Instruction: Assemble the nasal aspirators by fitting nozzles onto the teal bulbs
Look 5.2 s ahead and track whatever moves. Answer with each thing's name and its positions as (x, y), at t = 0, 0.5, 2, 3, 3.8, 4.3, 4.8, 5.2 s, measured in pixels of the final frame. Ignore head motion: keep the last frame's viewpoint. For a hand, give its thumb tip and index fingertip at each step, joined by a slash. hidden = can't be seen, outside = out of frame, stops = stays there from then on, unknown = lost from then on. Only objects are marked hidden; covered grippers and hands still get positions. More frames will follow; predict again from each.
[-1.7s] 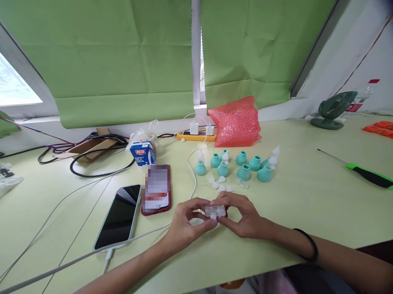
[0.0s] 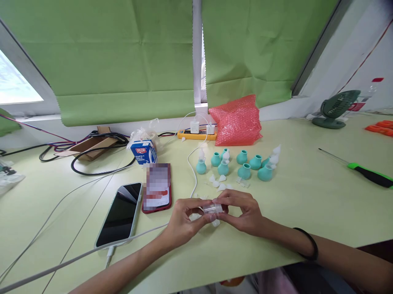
clear plastic connector: (212, 209) (212, 208) (202, 196) (211, 206) (216, 215) (215, 198) (237, 176) (248, 169)
teal bulb: (244, 171) (244, 171) (214, 197) (225, 208) (227, 213) (231, 199) (247, 183) (255, 179)
left hand: (217, 219)/(218, 207) (216, 215)/(217, 204) (204, 198)/(204, 194) (214, 208)/(211, 207) (214, 223)/(222, 217) (207, 208)/(214, 192) (205, 185)/(206, 182) (211, 184)/(216, 182)
right hand: (216, 215)/(212, 206) (216, 215)/(211, 203) (216, 204)/(211, 191) (223, 204)/(218, 205) (223, 216)/(222, 216) (224, 202)/(223, 202) (230, 182)/(234, 187) (238, 176)/(241, 180)

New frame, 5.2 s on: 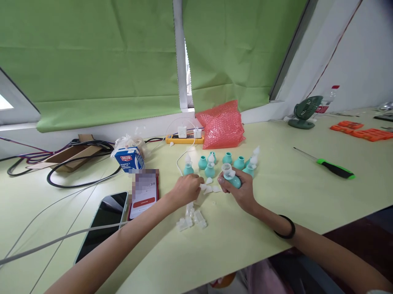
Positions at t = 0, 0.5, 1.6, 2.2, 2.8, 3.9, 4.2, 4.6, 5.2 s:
clear plastic connector: (228, 171) (217, 179) (211, 186) (198, 203) (198, 206) (198, 209) (197, 209) (210, 185) (228, 161)
teal bulb: (234, 180) (227, 186) (221, 193) (211, 207) (211, 209) (210, 209) (209, 209) (223, 187) (226, 170)
white nozzle tip: hidden hidden (194, 186) (188, 203) (187, 203) (188, 206) (187, 206) (200, 182) (229, 155)
left hand: (198, 188)/(203, 185) (190, 189)/(195, 188) (197, 190)/(198, 188) (190, 203)/(190, 201) (189, 203)/(189, 206) (191, 207)/(189, 209) (191, 206)/(189, 208) (189, 203)/(193, 192) (187, 209)/(190, 205)
right hand: (219, 179)/(222, 182) (211, 187)/(215, 189) (206, 194)/(212, 197) (201, 210)/(205, 210) (200, 215)/(207, 215) (198, 221)/(211, 219) (198, 220)/(210, 218) (210, 192)/(209, 185) (226, 165)/(226, 157)

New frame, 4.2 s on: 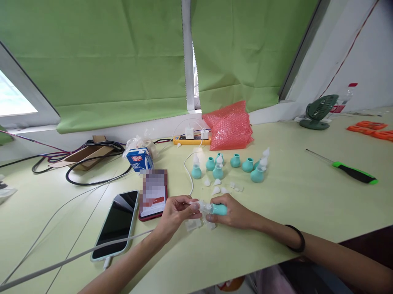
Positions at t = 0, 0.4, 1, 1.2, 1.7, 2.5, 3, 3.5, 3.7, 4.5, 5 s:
clear plastic connector: (206, 209) (220, 186) (237, 162) stops
teal bulb: (219, 210) (233, 188) (235, 171) (235, 173) (234, 173) stops
white nozzle tip: (197, 206) (210, 182) (238, 157) stops
left hand: (200, 206)/(199, 208) (200, 202)/(202, 192) (196, 209)/(199, 205) (198, 210)/(200, 204) (196, 211)/(201, 206) (199, 205)/(201, 197) (204, 215)/(205, 209) (205, 215)/(205, 208) (205, 215)/(205, 208) (204, 216)/(205, 207) (205, 221)/(204, 211)
right hand: (207, 220)/(219, 219) (220, 192)/(219, 185) (235, 166)/(235, 159) (235, 166)/(236, 154) (218, 185)/(213, 179) (207, 206)/(207, 206) (208, 211)/(204, 210) (207, 213)/(201, 210) (208, 214)/(201, 210) (207, 218)/(201, 204) (208, 218)/(202, 206)

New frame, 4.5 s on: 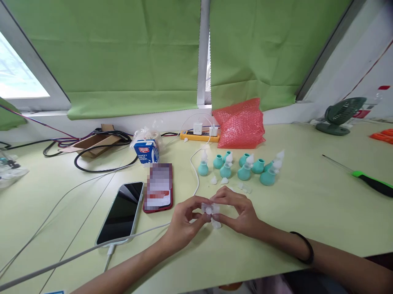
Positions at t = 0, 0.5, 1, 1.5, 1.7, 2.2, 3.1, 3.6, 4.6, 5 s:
clear plastic connector: (210, 209) (210, 211) (210, 210) (206, 210) (204, 204) (201, 204) (200, 203) (198, 201) (208, 209) (206, 211)
teal bulb: (218, 163) (218, 163) (218, 163) (218, 163) (218, 163) (218, 163) (218, 162) (225, 153) (225, 210) (223, 214)
teal bulb with white nozzle: (226, 171) (226, 171) (226, 171) (226, 171) (226, 171) (226, 171) (229, 166) (215, 165) stops
left hand: (212, 215)/(213, 206) (213, 220)/(212, 209) (214, 225)/(212, 207) (209, 213)/(206, 206) (210, 213)/(203, 202) (207, 204)/(209, 202) (205, 207)/(206, 199) (200, 205)/(201, 197) (210, 213)/(208, 208) (211, 214)/(209, 208)
right hand: (215, 217)/(210, 202) (216, 217)/(211, 204) (215, 217)/(211, 205) (232, 185)/(228, 177) (240, 184)/(237, 185) (245, 188)/(237, 184) (221, 160)/(219, 156) (222, 157)/(226, 151) (221, 208)/(220, 207) (221, 212)/(221, 211)

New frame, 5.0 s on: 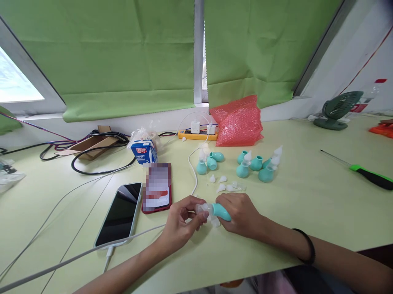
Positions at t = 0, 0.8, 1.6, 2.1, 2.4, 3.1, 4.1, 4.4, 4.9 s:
clear plastic connector: (204, 210) (206, 213) (253, 162) (227, 182) (221, 198) (221, 199) (217, 205) (217, 206) (223, 189)
teal bulb: (222, 212) (224, 216) (249, 180) (237, 187) (232, 201) (232, 204) (230, 209) (229, 210) (233, 192)
white nozzle tip: hidden hidden hidden hidden (208, 185) (213, 191) (210, 201) (209, 203) (215, 187)
left hand: (209, 213)/(206, 206) (210, 221)/(210, 205) (207, 200)/(212, 193) (212, 180)/(213, 180) (210, 183)/(210, 182) (213, 190)/(213, 188) (212, 207)/(213, 203) (213, 210)/(214, 204) (214, 193)/(214, 171)
right hand: (220, 211)/(219, 210) (221, 235)/(222, 231) (245, 170)/(237, 177) (223, 190)/(223, 186) (219, 205)/(221, 203) (217, 204)/(222, 208) (218, 212)/(218, 207) (217, 215)/(218, 211) (222, 194)/(218, 187)

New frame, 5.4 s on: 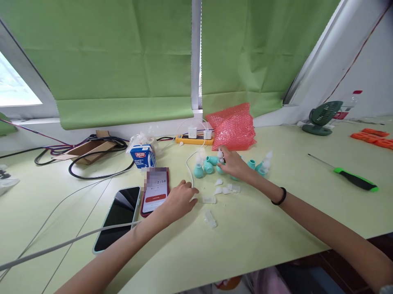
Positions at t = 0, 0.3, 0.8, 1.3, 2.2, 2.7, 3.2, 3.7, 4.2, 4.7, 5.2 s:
left hand: (196, 200)/(199, 195) (196, 197)/(195, 202) (196, 197)/(203, 194) (205, 194)/(205, 189) (210, 198)/(209, 195) (206, 200)/(213, 196) (206, 198)/(214, 194) (210, 201)/(213, 196) (210, 197)/(213, 195) (209, 198)/(217, 194) (209, 197)/(217, 194)
right hand: (220, 163)/(216, 152) (220, 161)/(219, 146) (212, 205)/(206, 198) (213, 196)/(211, 192) (214, 195)/(208, 191) (214, 193)/(210, 196) (214, 191)/(211, 196) (214, 194)/(208, 198) (215, 193)/(211, 198) stops

